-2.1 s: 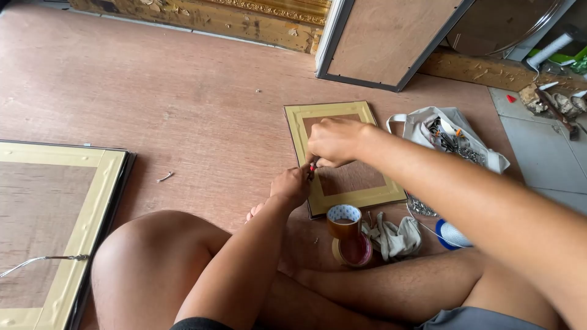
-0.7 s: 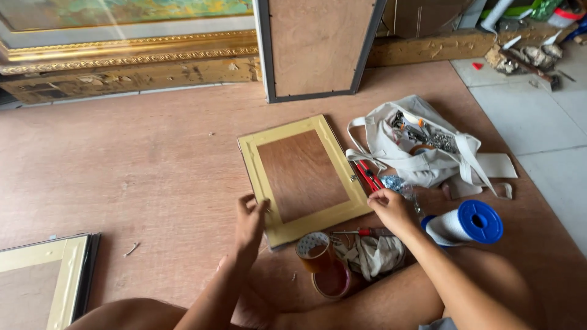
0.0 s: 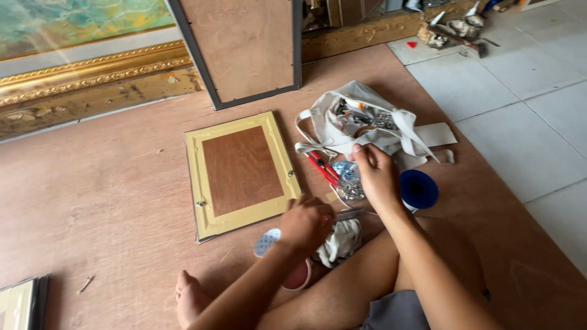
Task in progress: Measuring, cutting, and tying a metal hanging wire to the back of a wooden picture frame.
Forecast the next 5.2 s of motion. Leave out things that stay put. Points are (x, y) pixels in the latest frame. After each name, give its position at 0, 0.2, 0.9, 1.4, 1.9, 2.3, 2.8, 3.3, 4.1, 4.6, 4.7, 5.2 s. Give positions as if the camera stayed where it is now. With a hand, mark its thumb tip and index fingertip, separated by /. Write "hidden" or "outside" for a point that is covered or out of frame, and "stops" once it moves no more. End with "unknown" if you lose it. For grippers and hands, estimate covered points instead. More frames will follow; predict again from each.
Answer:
length of white hanging wire: (345, 202) (378, 214) (386, 171) (393, 138) (371, 130) (345, 132) (287, 115) (297, 161) (269, 183) (313, 191) (321, 146) (286, 193)
left hand: (331, 222)/(332, 219) (372, 220)/(370, 210) (448, 182)/(441, 191) (411, 107)/(409, 117) (328, 104)/(335, 114) (262, 108)/(274, 115) (172, 117)/(184, 124) (184, 181)/(178, 177) (373, 144)/(378, 148) (332, 69)/(345, 74) (272, 65)/(273, 69) (248, 170)/(231, 156)
right hand: (356, 147)/(353, 160) (399, 142)/(389, 156) (481, 124)/(456, 126) (440, 129)/(413, 143) (458, 138)/(453, 155) (473, 135)/(469, 159) (434, 106)/(431, 121) (370, 127)/(374, 127) (406, 111)/(403, 120) (339, 142)/(324, 124) (344, 144)/(338, 154) (334, 182)/(335, 186)

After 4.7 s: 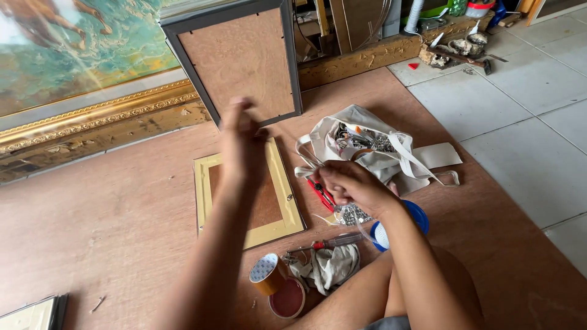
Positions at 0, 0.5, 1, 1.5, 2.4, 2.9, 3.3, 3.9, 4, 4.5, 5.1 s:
red utility knife: (321, 193) (321, 193) (312, 180) (312, 171) (429, 218) (440, 214) (452, 215) (439, 218) (449, 206) (461, 198) (466, 224)
length of white hanging wire: (316, 170) (280, 217) (249, 219) (238, 220) (377, 206) (382, 203) (404, 201) (329, 244) (331, 239) (337, 234) (361, 238)
left hand: (250, 103)/(253, 106) (242, 196)/(226, 182) (310, 209)/(311, 217) (306, 227)/(304, 229) (359, 202)/(359, 206) (357, 205)/(358, 206) (388, 189)/(384, 192) (396, 181)/(387, 186) (400, 177)/(394, 181) (414, 164)/(408, 174) (365, 186)/(361, 191)
right hand: (321, 171)/(318, 181) (320, 207)/(322, 211) (317, 184)/(316, 183) (312, 182)/(321, 180) (398, 205)/(390, 192) (406, 202)/(406, 192) (420, 215)/(420, 195) (432, 233)/(430, 202) (449, 225)/(448, 192) (465, 216)/(463, 188) (460, 233)/(470, 225)

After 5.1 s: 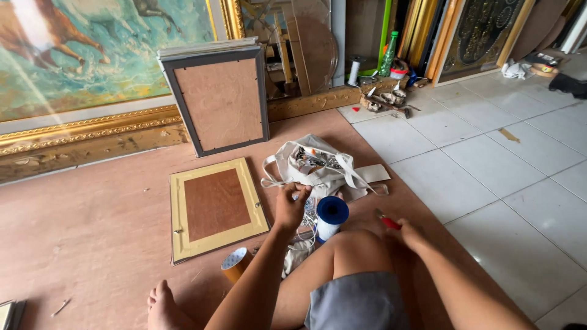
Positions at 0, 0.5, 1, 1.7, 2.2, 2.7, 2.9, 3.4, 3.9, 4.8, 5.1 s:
small wooden picture frame with yellow taped border: (217, 207) (217, 207) (217, 207) (217, 207) (231, 203) stops
length of white hanging wire: (309, 227) (289, 224) (223, 239) (217, 223) (239, 218) (225, 232) (224, 234) (220, 243) stops
left hand: (311, 187)/(309, 192) (275, 181)/(278, 185) (214, 202)/(215, 206) (185, 215)/(171, 216) (193, 229)/(186, 227) (199, 240)/(204, 240) (198, 238)/(201, 239) (202, 235)/(200, 234) (202, 236)/(201, 234) (199, 238)/(202, 232) (197, 240)/(202, 230)
right hand: (385, 230)/(394, 225) (296, 183)/(294, 177) (209, 203)/(210, 200) (245, 195)/(245, 197) (265, 190)/(267, 195) (225, 211)/(224, 214) (217, 217)/(214, 215) (205, 227)/(206, 224) (203, 227)/(206, 226) (205, 234)/(208, 232) (206, 233)/(204, 231)

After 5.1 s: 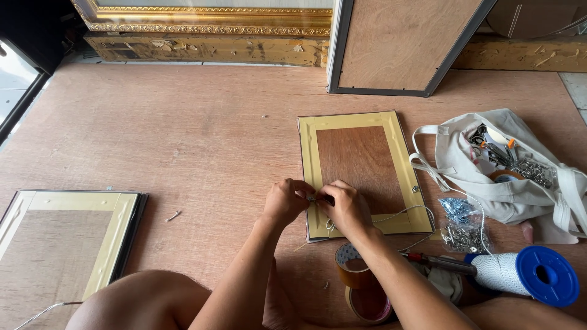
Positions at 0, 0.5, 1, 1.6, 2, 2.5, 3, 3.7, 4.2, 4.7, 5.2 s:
length of white hanging wire: (330, 225) (330, 224) (331, 221) (331, 223) (330, 204) (356, 210) (376, 206) stops
left hand: (305, 204)/(313, 194) (305, 205)/(312, 197) (307, 205)/(312, 196) (308, 200)/(310, 197) (313, 200)/(310, 204) (338, 183)/(342, 190) (357, 205)/(355, 189) (364, 202)/(365, 202) (368, 209)/(369, 205) (362, 205)/(366, 201) (367, 210)/(368, 207)
right hand: (319, 203)/(318, 200) (320, 203)/(318, 201) (318, 199)/(320, 194) (317, 201)/(315, 196) (326, 206)/(321, 196) (396, 203)/(396, 203) (403, 193)/(402, 185) (372, 204)/(378, 176) (371, 200)/(376, 175) (373, 199)/(379, 174) (368, 201)/(374, 174)

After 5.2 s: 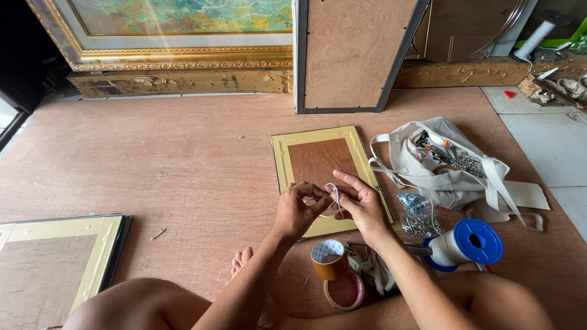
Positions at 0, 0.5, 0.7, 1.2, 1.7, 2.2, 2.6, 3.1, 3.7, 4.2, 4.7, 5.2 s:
small wooden picture frame with yellow taped border: (327, 180) (327, 180) (327, 180) (319, 173) (306, 184) stops
length of white hanging wire: (336, 196) (334, 172) (339, 167) (342, 160) (333, 196) (337, 220) (339, 216) (286, 231) (328, 226) stops
left hand: (331, 201)/(332, 198) (316, 178)/(324, 178) (301, 171)/(316, 191) (269, 163)/(270, 177) (285, 189)/(276, 203) (344, 197)/(348, 197) (347, 195)/(347, 201) (353, 199)/(351, 195) stops
right hand: (332, 194)/(335, 172) (359, 167)/(362, 151) (389, 155)/(394, 138) (419, 149)/(431, 137) (377, 178)/(384, 163) (366, 194)/(377, 187) (371, 190)/(382, 185) (359, 197)/(368, 185) (354, 201)/(358, 191) (353, 201)/(363, 200) stops

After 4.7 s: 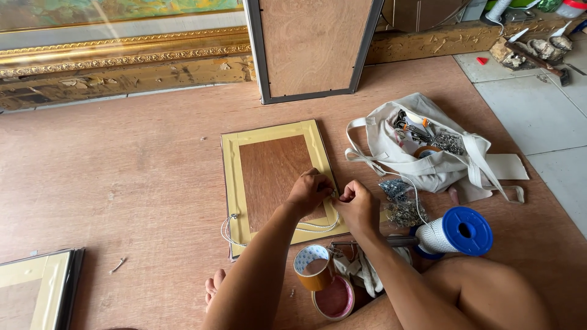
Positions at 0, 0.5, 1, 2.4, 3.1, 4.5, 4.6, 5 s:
length of white hanging wire: (307, 227) (306, 229) (306, 226) (279, 206) (262, 210) stops
left hand: (332, 193)/(331, 189) (331, 196)/(331, 192) (330, 193)/(335, 186) (336, 194)/(337, 189) (327, 192)/(327, 189) (329, 185)/(335, 176) (329, 187)/(338, 178) (329, 191)/(330, 191)
right hand: (334, 200)/(346, 202) (335, 197)/(344, 199) (334, 194)/(341, 197) (342, 195)/(345, 193) (335, 206)/(335, 210) (333, 198)/(336, 204) (330, 198)/(336, 203) (330, 198)/(338, 199)

